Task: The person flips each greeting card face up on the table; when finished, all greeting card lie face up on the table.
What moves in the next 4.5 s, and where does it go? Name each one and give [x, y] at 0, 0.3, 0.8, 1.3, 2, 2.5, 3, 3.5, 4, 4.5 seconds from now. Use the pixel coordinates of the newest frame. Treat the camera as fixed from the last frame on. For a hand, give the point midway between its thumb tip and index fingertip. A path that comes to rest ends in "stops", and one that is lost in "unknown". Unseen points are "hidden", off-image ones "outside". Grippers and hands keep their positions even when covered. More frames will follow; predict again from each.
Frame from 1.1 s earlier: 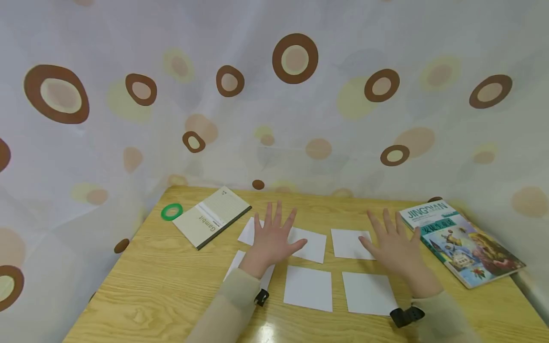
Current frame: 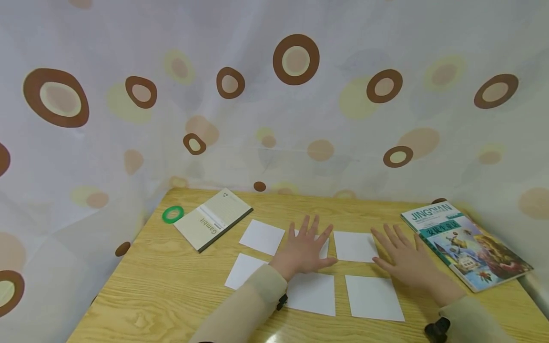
white greeting card with plum blossom print: [355, 247] [355, 247] [355, 247] [355, 247] [355, 245] [356, 244] [356, 243] [357, 240] [360, 236] [361, 234]
right hand: [372, 240] [373, 243] [371, 247] [371, 249] [371, 247] [373, 246] [374, 245] [375, 239] [380, 231] [384, 227]

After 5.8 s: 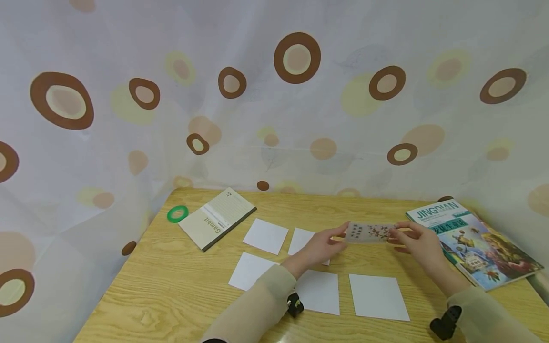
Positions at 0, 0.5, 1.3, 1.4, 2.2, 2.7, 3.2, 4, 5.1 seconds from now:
white greeting card with plum blossom print: [369, 232] [371, 233] [371, 236] [370, 237] [368, 241] [367, 242] stops
left hand: [352, 230] [351, 232] [351, 234] [351, 234] [351, 244] [350, 245] [349, 244] [349, 245] [358, 267]
right hand: [392, 226] [394, 226] [392, 226] [392, 226] [388, 229] [386, 232] [385, 233] [384, 235] [393, 252]

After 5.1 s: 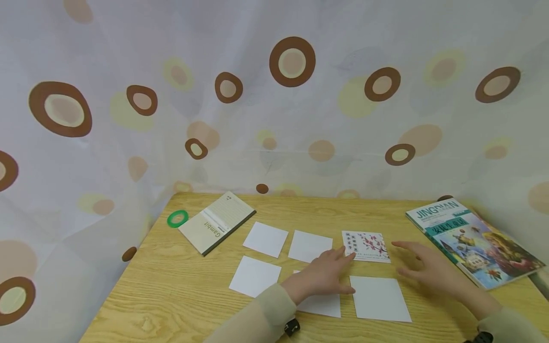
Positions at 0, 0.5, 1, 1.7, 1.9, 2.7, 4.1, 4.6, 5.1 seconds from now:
white greeting card with plum blossom print: [379, 298] [379, 298] [379, 298] [379, 298] [379, 298] [380, 299] [381, 295] [381, 289] [381, 285]
left hand: [358, 268] [363, 282] [368, 292] [373, 299] [373, 300] unknown
right hand: [394, 253] [391, 277] [391, 295] [395, 303] [395, 302] [394, 302] [398, 299] [401, 291] [401, 284]

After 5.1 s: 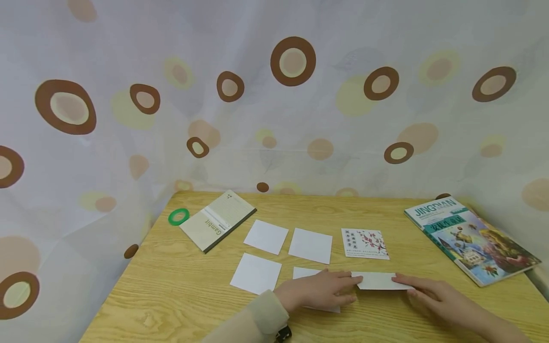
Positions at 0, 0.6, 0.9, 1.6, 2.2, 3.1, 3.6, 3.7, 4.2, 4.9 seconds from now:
left hand: [363, 284] [361, 276] [361, 275] [362, 273] [360, 273] stops
right hand: [400, 279] [403, 264] [406, 262] [408, 261] [407, 266] [405, 266] [400, 268] [399, 268] [397, 270] [394, 267]

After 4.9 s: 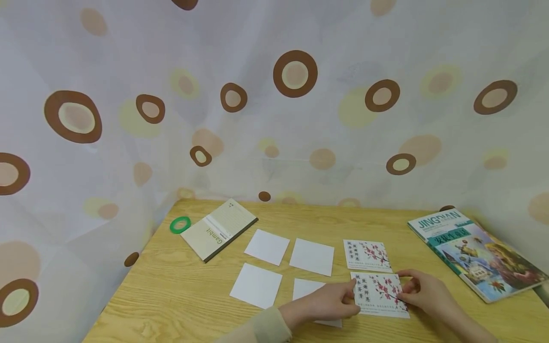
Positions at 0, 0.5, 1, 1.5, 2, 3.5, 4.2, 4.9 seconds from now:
left hand: [361, 290] [362, 290] [353, 282] [324, 257] [300, 244] [294, 247] stops
right hand: [397, 279] [397, 280] [397, 274] [384, 257] [361, 253] [327, 262] [329, 262] [330, 258]

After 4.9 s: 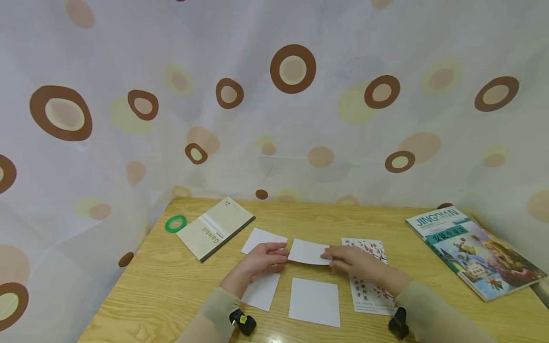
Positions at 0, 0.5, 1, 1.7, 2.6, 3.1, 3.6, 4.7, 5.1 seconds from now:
right hand: [328, 257] [331, 243] [336, 235] [338, 233] [338, 228] [339, 230] [340, 229] [339, 235] [340, 238]

